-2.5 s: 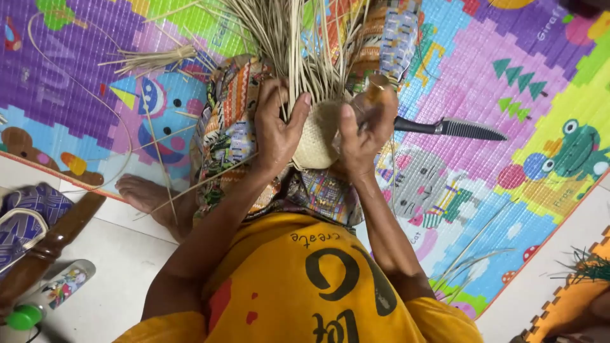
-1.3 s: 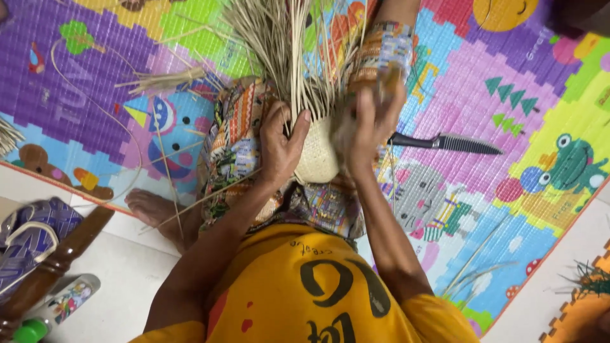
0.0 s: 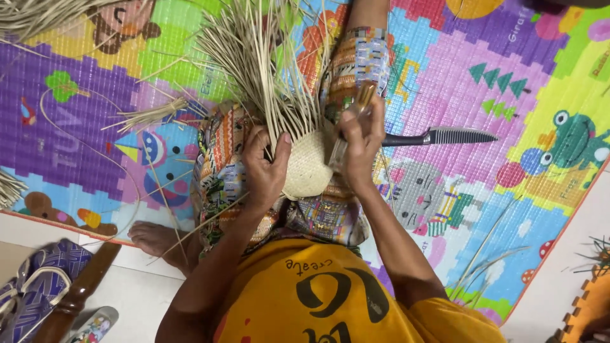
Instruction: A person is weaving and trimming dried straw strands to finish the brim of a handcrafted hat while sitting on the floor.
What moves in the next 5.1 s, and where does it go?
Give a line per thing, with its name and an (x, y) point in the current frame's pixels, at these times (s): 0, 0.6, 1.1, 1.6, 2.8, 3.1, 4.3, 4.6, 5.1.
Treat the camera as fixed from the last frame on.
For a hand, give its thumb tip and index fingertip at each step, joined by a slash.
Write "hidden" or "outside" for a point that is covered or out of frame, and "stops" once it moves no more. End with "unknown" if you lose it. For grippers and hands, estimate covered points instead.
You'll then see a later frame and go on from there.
clear glass bottle with gold cap: (351, 127) (332, 104) (334, 86) (333, 87) (332, 97) (339, 136) (337, 154) (343, 163) (336, 176)
left hand: (283, 131)/(277, 150) (287, 135)/(276, 147) (283, 135)/(270, 149) (287, 138)/(278, 148) (283, 123)/(276, 144) (287, 125)/(276, 148) (267, 128)/(280, 142) (267, 131)/(284, 149) (270, 128)/(293, 129)
right hand: (347, 114)/(358, 92) (317, 96)/(328, 75) (333, 63)/(333, 57) (326, 68)/(335, 51) (320, 88)/(333, 73) (326, 122)/(339, 107) (321, 149)/(345, 127) (331, 155)/(349, 134) (317, 168)/(339, 151)

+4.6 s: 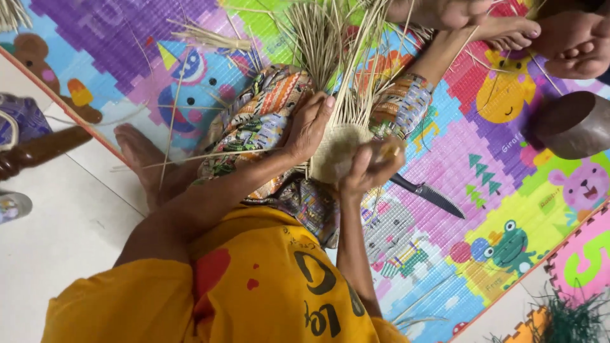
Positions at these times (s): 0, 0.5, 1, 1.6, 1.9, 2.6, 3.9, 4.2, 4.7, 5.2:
partly woven straw hat: (336, 150) (340, 139) (345, 137) (330, 126) (342, 136) (336, 137) (349, 143) stops
clear glass bottle with gold cap: (372, 157) (356, 167) (353, 149) (345, 126) (360, 155) (369, 142) (398, 117) (395, 129) (402, 99) (402, 103)
left hand: (327, 96)/(326, 122) (327, 97)/(338, 111) (338, 91)/(332, 114) (335, 97)/(324, 114) (334, 88)/(329, 110) (336, 90)/(326, 115) (346, 113)/(333, 114) stops
right hand: (365, 145)/(389, 136) (343, 153)/(370, 148) (338, 137)/(365, 130) (333, 115)/(356, 106) (343, 146)/(374, 135) (355, 130)/(384, 119) (395, 99)/(397, 101) (404, 115)/(401, 112) (405, 84)/(403, 91) (415, 85)/(404, 90)

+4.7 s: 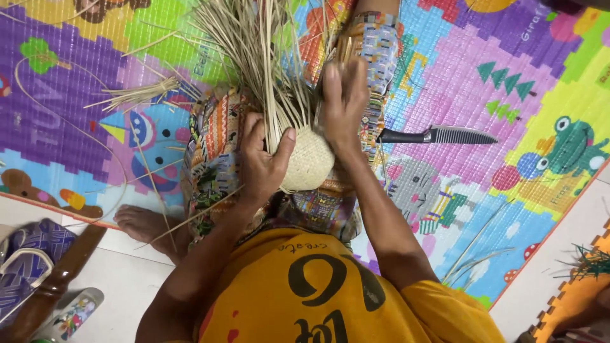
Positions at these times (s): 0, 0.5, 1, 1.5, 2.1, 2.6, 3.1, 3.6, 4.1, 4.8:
partly woven straw hat: (305, 157) (305, 154) (302, 151) (300, 159) (296, 165) (292, 160) (293, 154) (292, 156) (304, 150) (311, 158)
clear glass bottle with gold cap: (335, 86) (342, 84) (358, 129) (346, 139) (330, 119) (318, 114) (323, 95) (320, 143) (347, 141) (338, 81)
left hand: (289, 131)/(277, 131) (287, 132)/(277, 133) (273, 127)/(276, 143) (258, 125)/(270, 143) (259, 131)/(274, 132) (256, 121)/(270, 130) (258, 119)/(265, 108) (266, 119)/(281, 127) (266, 116)/(274, 124) (279, 122)/(284, 134)
right hand: (328, 70)/(334, 75) (344, 60)/(341, 66) (365, 113)/(362, 97) (340, 132)/(347, 113) (318, 99)/(327, 81) (304, 110)/(315, 89) (316, 85)/(325, 61) (305, 133)/(314, 117) (342, 139)/(349, 115) (337, 64)/(337, 70)

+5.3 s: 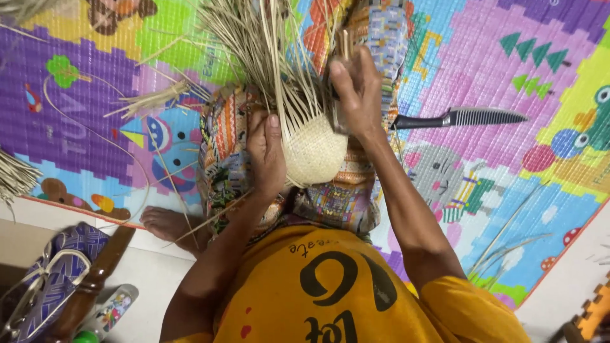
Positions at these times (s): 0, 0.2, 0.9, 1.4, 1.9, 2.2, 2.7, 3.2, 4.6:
partly woven straw hat: (313, 150) (313, 147) (304, 154) (313, 146) (314, 149) (316, 152) (314, 163) (315, 162) (321, 146)
clear glass bottle with gold cap: (340, 84) (339, 61) (322, 121) (347, 110) (339, 86) (345, 122) (319, 146) (316, 150) (361, 102)
left hand: (274, 117)/(282, 128) (276, 117)/(283, 127) (275, 110)/(292, 126) (284, 108)/(292, 122) (292, 107)/(300, 121) (295, 111)/(303, 123) (292, 119)/(302, 126) (300, 121)/(305, 116) (294, 102)/(301, 123)
right hand: (335, 65)/(338, 65) (336, 43)/(334, 52) (300, 122)/(318, 92) (326, 105)/(348, 79) (330, 81)/(341, 54) (331, 124)/(356, 91) (302, 153)/(303, 128) (297, 152)/(301, 132) (358, 87)/(371, 69)

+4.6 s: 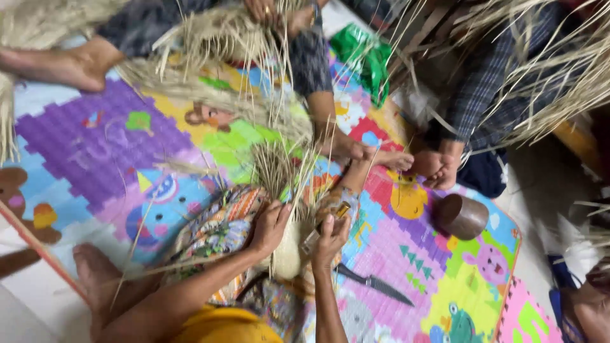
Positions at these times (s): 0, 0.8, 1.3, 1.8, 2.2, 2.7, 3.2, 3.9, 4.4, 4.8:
partly woven straw hat: (289, 246) (301, 238) (305, 235) (307, 231) (304, 236) (306, 228) (305, 226) (303, 230) (309, 223) (306, 226)
clear glass bottle with gold cap: (325, 229) (338, 200) (340, 206) (369, 242) (368, 284) (324, 239) (322, 237) (336, 221) (307, 246) (337, 224)
left hand: (288, 207)/(282, 224) (294, 202)/(289, 217) (296, 202)/(292, 212) (290, 194)/(291, 202) (305, 203)/(293, 209) (299, 194)/(289, 213) (303, 197)/(294, 214) (296, 194)/(294, 211) stops
right hand: (328, 217)/(336, 214) (345, 184)/(340, 190) (348, 193)/(342, 204) (379, 230)/(382, 232) (377, 275)/(394, 276) (316, 235)/(338, 220) (311, 237)/(325, 221) (336, 207)/(349, 204) (287, 243)/(314, 231) (339, 215)/(346, 208)

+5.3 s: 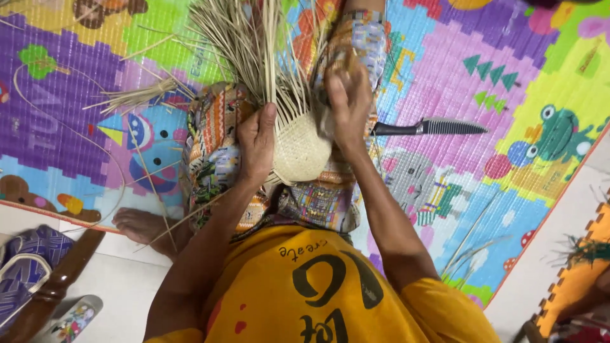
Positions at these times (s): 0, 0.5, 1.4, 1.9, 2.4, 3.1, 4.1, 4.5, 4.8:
partly woven straw hat: (300, 146) (300, 140) (299, 134) (291, 141) (301, 140) (309, 137) (308, 134) (310, 130) (309, 138)
clear glass bottle with gold cap: (337, 93) (334, 49) (342, 60) (319, 83) (343, 47) (407, 182) (371, 204) stops
left hand: (271, 110)/(268, 136) (266, 108)/(270, 130) (266, 101)/(268, 125) (265, 97)/(265, 127) (268, 108)/(268, 133) (292, 106)/(277, 110) (275, 127)/(268, 96) (282, 128)/(279, 101) (289, 121)/(287, 103)
right hand: (332, 81)/(340, 60) (323, 45)/(324, 56) (318, 71)/(323, 60) (282, 107)/(304, 77) (324, 45)/(323, 55) (411, 163)/(434, 165) (332, 177)/(324, 191) (367, 211)/(362, 212) (324, 134)/(317, 122)

